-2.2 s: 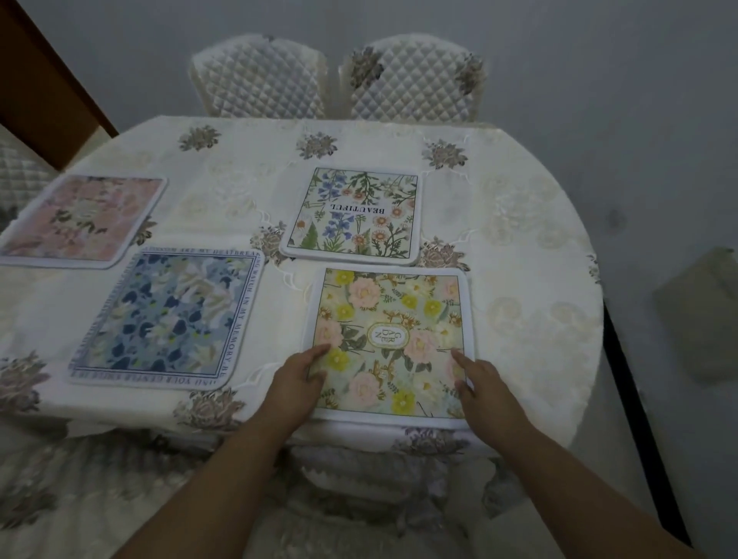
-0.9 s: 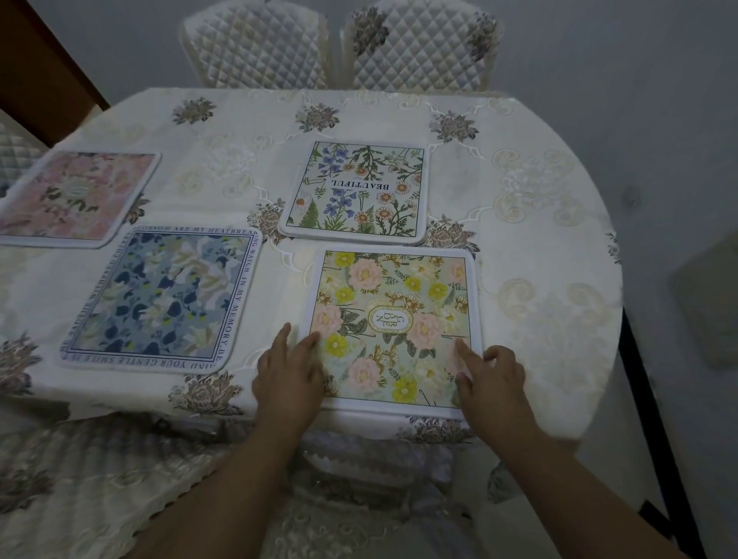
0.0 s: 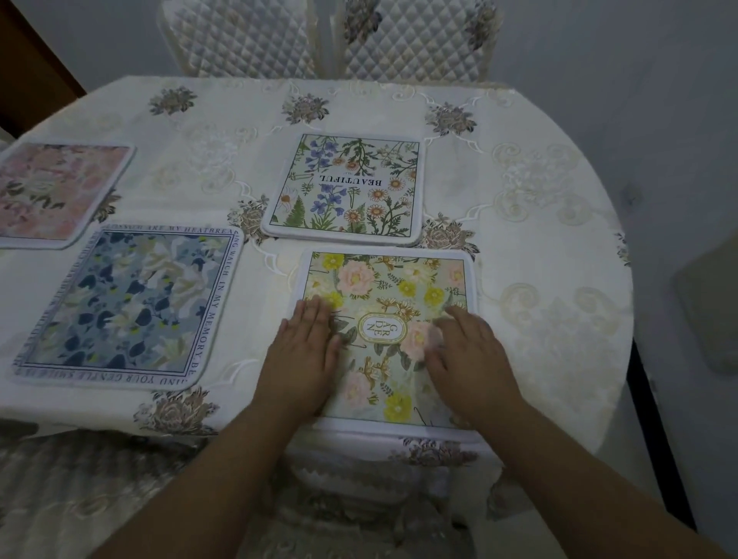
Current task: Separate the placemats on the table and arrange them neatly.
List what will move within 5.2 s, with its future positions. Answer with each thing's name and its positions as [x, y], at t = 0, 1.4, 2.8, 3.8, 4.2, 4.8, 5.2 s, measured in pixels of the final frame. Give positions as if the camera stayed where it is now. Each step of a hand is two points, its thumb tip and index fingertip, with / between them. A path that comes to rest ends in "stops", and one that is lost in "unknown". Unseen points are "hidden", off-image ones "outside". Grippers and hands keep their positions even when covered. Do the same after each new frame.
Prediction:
left hand: [336, 334]/[323, 298] [285, 208]/[284, 202] unknown
right hand: [432, 346]/[437, 322] [404, 219]/[403, 228] unknown

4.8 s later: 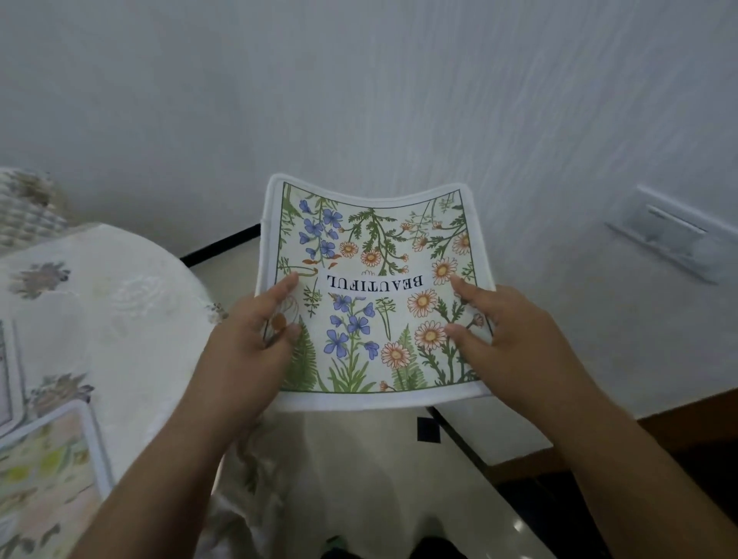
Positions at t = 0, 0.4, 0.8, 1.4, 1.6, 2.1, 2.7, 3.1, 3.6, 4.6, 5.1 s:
wildflower placemat with blue flowers and daisies: [374, 286] [326, 200] [268, 164] [185, 114] [165, 102] [101, 87] [10, 83] outside outside outside outside
left hand: [296, 320]/[296, 270] [268, 247]/[255, 205] [224, 219]/[197, 182] [157, 161]/[135, 134] [138, 146]/[116, 120] [93, 124]/[58, 103] [10, 123]/outside outside outside [35, 250]/[12, 254] [45, 264]/[31, 264]
right hand: [451, 323]/[456, 268] [387, 222]/[383, 183] [327, 177]/[314, 147] [240, 124]/[229, 101] [220, 113]/[208, 92] [151, 95]/[132, 82] [60, 83]/[34, 70] [1, 81]/outside outside outside outside

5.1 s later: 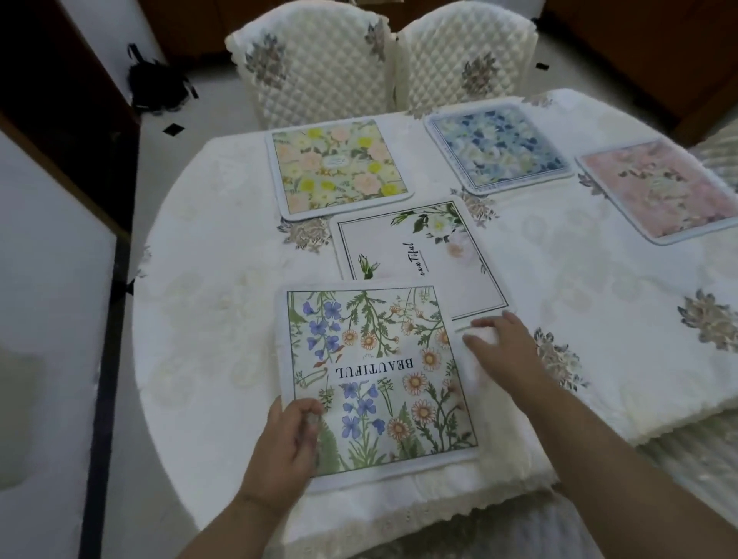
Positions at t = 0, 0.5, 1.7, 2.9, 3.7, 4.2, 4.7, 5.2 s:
wildflower placemat with blue flowers and daisies: [374, 370] [381, 363] [335, 388] [348, 392] [362, 389] stops
white placemat with script text and corner flowers: [415, 259] [417, 263] [470, 255] [473, 254] [473, 254] [473, 254] [473, 254] [483, 253]
left hand: [314, 422]/[325, 413] [320, 425]/[327, 411] [271, 439]/[285, 421] [296, 453]/[274, 415] [315, 452]/[281, 413] [337, 357]/[318, 323] [332, 354]/[311, 323] [459, 309]/[437, 290]
right hand: [466, 338]/[471, 328] [502, 301]/[503, 298] [419, 342]/[415, 323] [393, 426]/[396, 381] [404, 426]/[414, 383] [368, 344]/[372, 301] [438, 296]/[440, 284] [542, 286]/[547, 285]

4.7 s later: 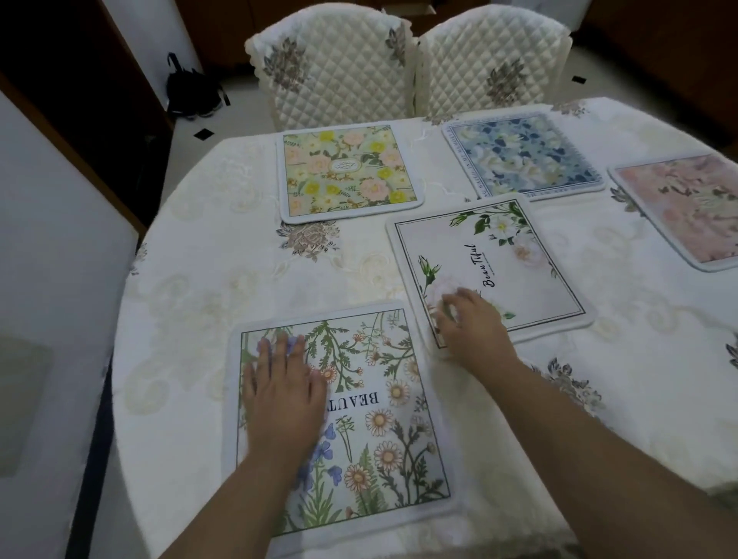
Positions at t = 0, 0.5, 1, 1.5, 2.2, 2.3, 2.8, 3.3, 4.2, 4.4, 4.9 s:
white placemat with script text and corner flowers: [483, 266] [492, 268] [564, 314] outside hidden hidden hidden outside outside outside outside
left hand: [316, 369]/[298, 334] [461, 329]/[438, 306] [493, 377]/[487, 356] outside unknown
right hand: [440, 313]/[444, 299] [560, 309]/[566, 307] [661, 398]/[628, 344] unknown

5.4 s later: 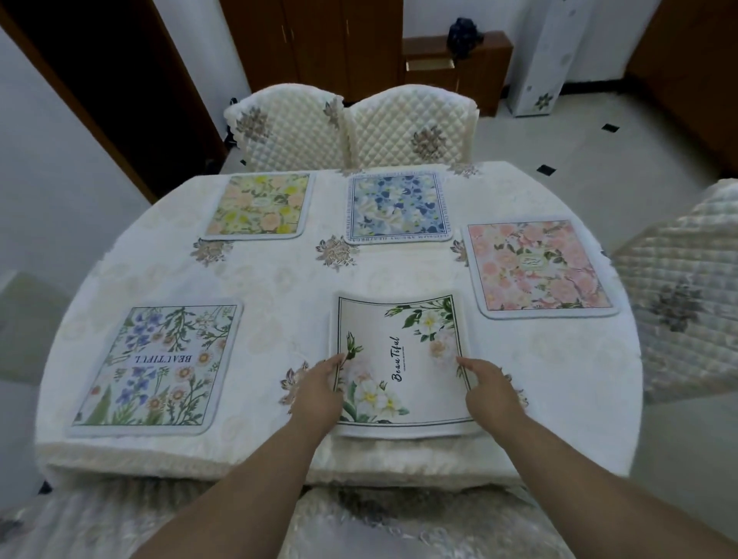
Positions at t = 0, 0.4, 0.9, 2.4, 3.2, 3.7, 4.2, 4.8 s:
left hand: [332, 395]/[343, 353] [336, 404]/[332, 372] [376, 384]/[364, 354] [359, 386]/[345, 356] [359, 387]/[343, 356] [359, 387]/[345, 355] [359, 388]/[345, 355] [365, 384]/[344, 352]
right hand: [482, 398]/[460, 361] [484, 415]/[463, 374] [430, 378]/[441, 348] [428, 386]/[442, 354] [412, 334]/[426, 310] [418, 320]/[432, 295] [423, 378]/[442, 345] [448, 381]/[467, 351]

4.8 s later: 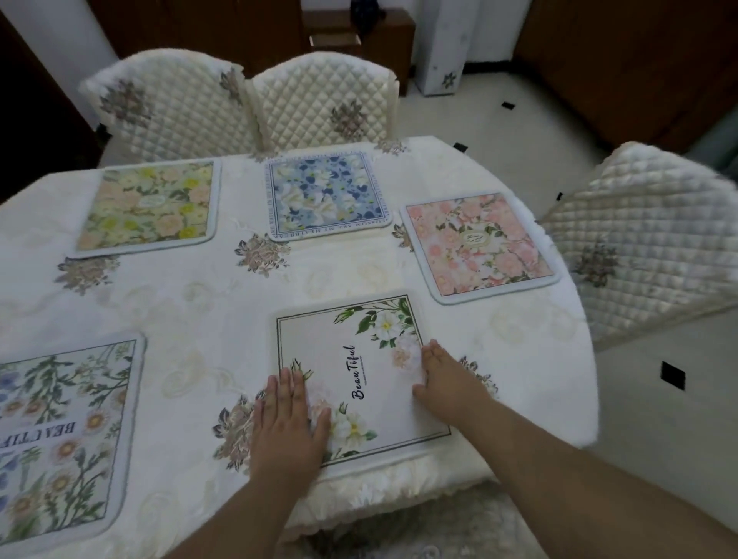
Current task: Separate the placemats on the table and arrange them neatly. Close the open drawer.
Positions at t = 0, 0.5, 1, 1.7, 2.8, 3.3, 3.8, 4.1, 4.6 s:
left hand: [323, 407]/[291, 373] [339, 378]/[331, 338] [482, 349]/[465, 289] [568, 333]/[510, 289] outside/[685, 241] outside outside outside outside
right hand: [415, 382]/[428, 344] [500, 403]/[529, 367] [680, 441]/[705, 390] [700, 323]/[683, 276] outside outside outside outside outside

